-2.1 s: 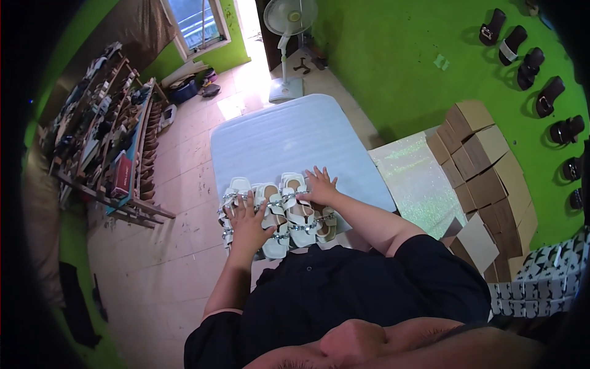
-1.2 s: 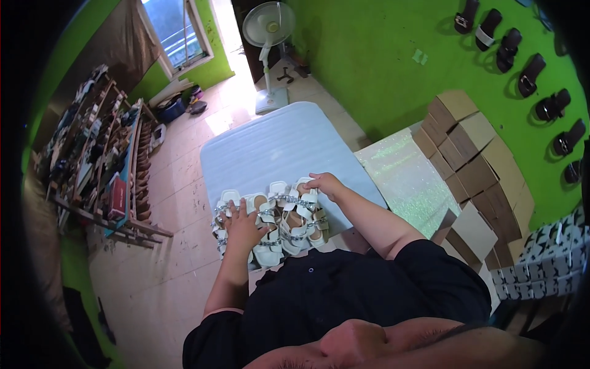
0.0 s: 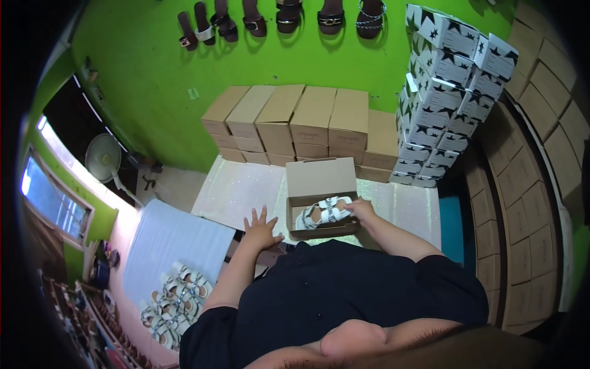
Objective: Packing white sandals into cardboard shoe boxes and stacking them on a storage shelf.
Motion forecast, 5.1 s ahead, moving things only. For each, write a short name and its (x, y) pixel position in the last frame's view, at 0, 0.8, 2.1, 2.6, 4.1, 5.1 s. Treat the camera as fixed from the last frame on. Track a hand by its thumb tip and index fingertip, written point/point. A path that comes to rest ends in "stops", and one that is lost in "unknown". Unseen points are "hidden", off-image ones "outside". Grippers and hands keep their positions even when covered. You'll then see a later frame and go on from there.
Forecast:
left hand: (283, 240)/(276, 219) (310, 223)/(314, 219) (291, 216)/(288, 194) (293, 234)/(289, 204) (281, 210)/(271, 185) (302, 226)/(303, 206)
right hand: (345, 206)/(347, 208) (329, 220)/(325, 217) (351, 212)/(354, 199) (347, 234)/(356, 208) (362, 199)/(354, 196) (355, 205)/(346, 206)

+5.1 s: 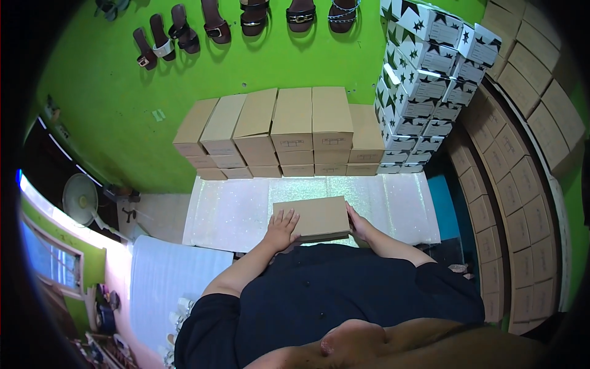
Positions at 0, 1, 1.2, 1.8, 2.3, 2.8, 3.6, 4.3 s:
brown cardboard shoe box: (311, 220) (297, 215) (282, 215) (259, 212) (292, 230) (405, 296) (484, 364) (493, 333)
left hand: (299, 236)/(296, 215) (275, 230)/(274, 211) (279, 240)/(275, 211) (282, 241)/(264, 221) (301, 255)/(297, 222) (382, 309)/(417, 289) (435, 331)/(462, 319) (415, 322)/(441, 307)
right hand: (349, 205)/(339, 207) (333, 219)/(324, 189) (314, 219)/(310, 187) (288, 222)/(293, 189) (318, 254)/(335, 212) (407, 319)/(435, 296) outside (476, 345)/(493, 336)

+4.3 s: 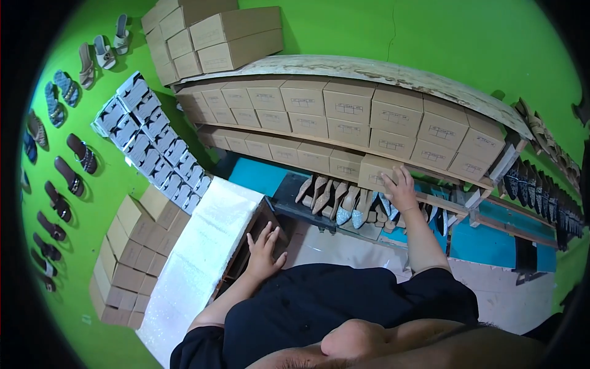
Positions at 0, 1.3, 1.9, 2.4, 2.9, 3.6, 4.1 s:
brown cardboard shoe box: (136, 220) (136, 220) (136, 220) (136, 220) (136, 220) (133, 215) (125, 246)
right hand: (388, 195)/(382, 175) (392, 187)/(386, 169) (366, 194)/(375, 172) (241, 236)/(230, 217) (184, 261)/(169, 247) (151, 227)/(135, 214) (159, 233)/(138, 223)

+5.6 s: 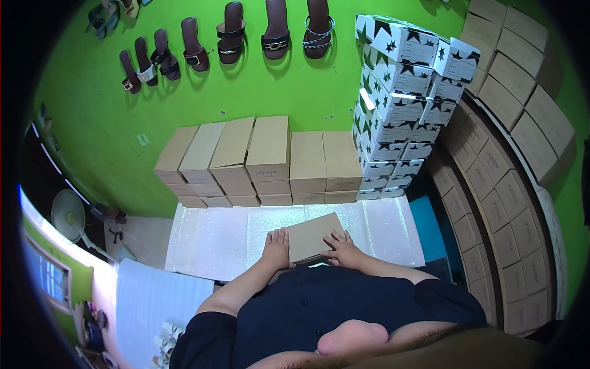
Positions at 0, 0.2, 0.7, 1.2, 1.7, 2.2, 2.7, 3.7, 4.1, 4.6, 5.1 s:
brown cardboard shoe box: (312, 239) (311, 239) (309, 239) (312, 239) (304, 230) (303, 229) (303, 229) (302, 232) stops
left hand: (295, 264)/(285, 233) (301, 259)/(285, 231) (302, 259)/(286, 231) (297, 243)/(288, 240) (278, 246)/(272, 223) (271, 251)/(268, 231) (281, 265)/(268, 234) (274, 268)/(272, 263) (259, 287)/(250, 267) (202, 329)/(182, 314) (185, 363)/(166, 354)
right hand: (331, 263)/(321, 254) (331, 265)/(322, 256) (335, 265)/(322, 256) (334, 266)/(322, 256) (329, 270)/(317, 258) (340, 250)/(338, 241) (339, 253)/(336, 244) (339, 252)/(339, 248) (334, 245)/(336, 242) (248, 292)/(247, 289) (217, 333)/(209, 320)

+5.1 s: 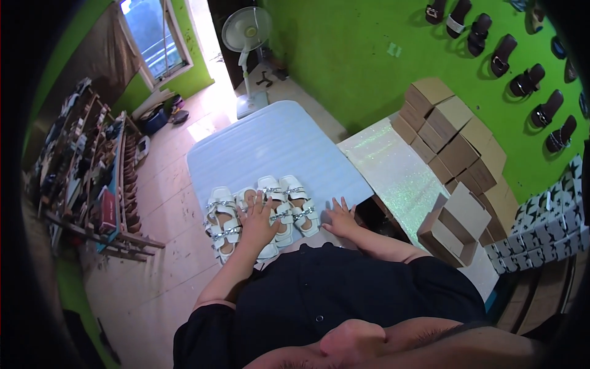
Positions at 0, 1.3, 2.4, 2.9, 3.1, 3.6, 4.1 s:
white sandal with chain straps: (300, 205) (312, 204) (419, 185) (452, 225) (446, 231) (441, 238) (445, 243)
left hand: (279, 223)/(270, 199) (292, 234)/(289, 215) (334, 227)/(333, 206) (389, 231)/(393, 212) (401, 236)/(404, 217) (414, 240)/(417, 224) (427, 234)/(425, 226)
right hand: (324, 227)/(328, 213) (322, 203)/(329, 203) (428, 192)/(429, 194) (459, 227)/(459, 227) (452, 233)/(451, 232) (447, 238)/(447, 236) (452, 266)/(462, 256)

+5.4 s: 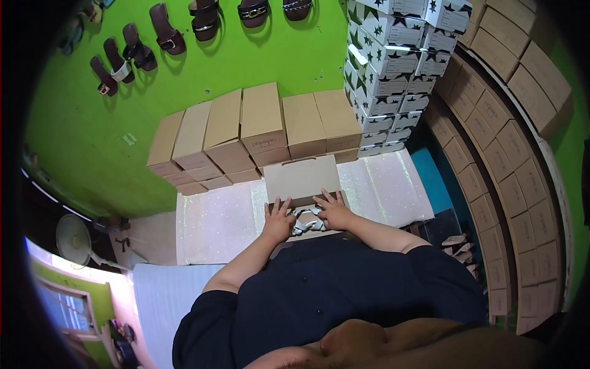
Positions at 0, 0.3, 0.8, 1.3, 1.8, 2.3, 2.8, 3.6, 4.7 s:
brown cardboard shoe box: (305, 199) (305, 199) (304, 201) (302, 202) (302, 205) (301, 203) (302, 200) (305, 217) (302, 215)
left hand: (290, 224)/(291, 222) (280, 227)/(278, 205) (271, 229)/(264, 212) (272, 234)/(264, 218) (284, 247)/(272, 220) (278, 235)/(270, 217) (278, 235)/(270, 216) (272, 230)/(250, 206) (298, 239)/(297, 216)
right hand: (326, 222)/(322, 218) (339, 213)/(335, 195) (344, 211)/(344, 197) (345, 212)/(344, 198) (336, 230)/(338, 201) (334, 222)/(336, 200) (333, 175)/(336, 174) (345, 192)/(333, 189) (328, 211)/(336, 189)

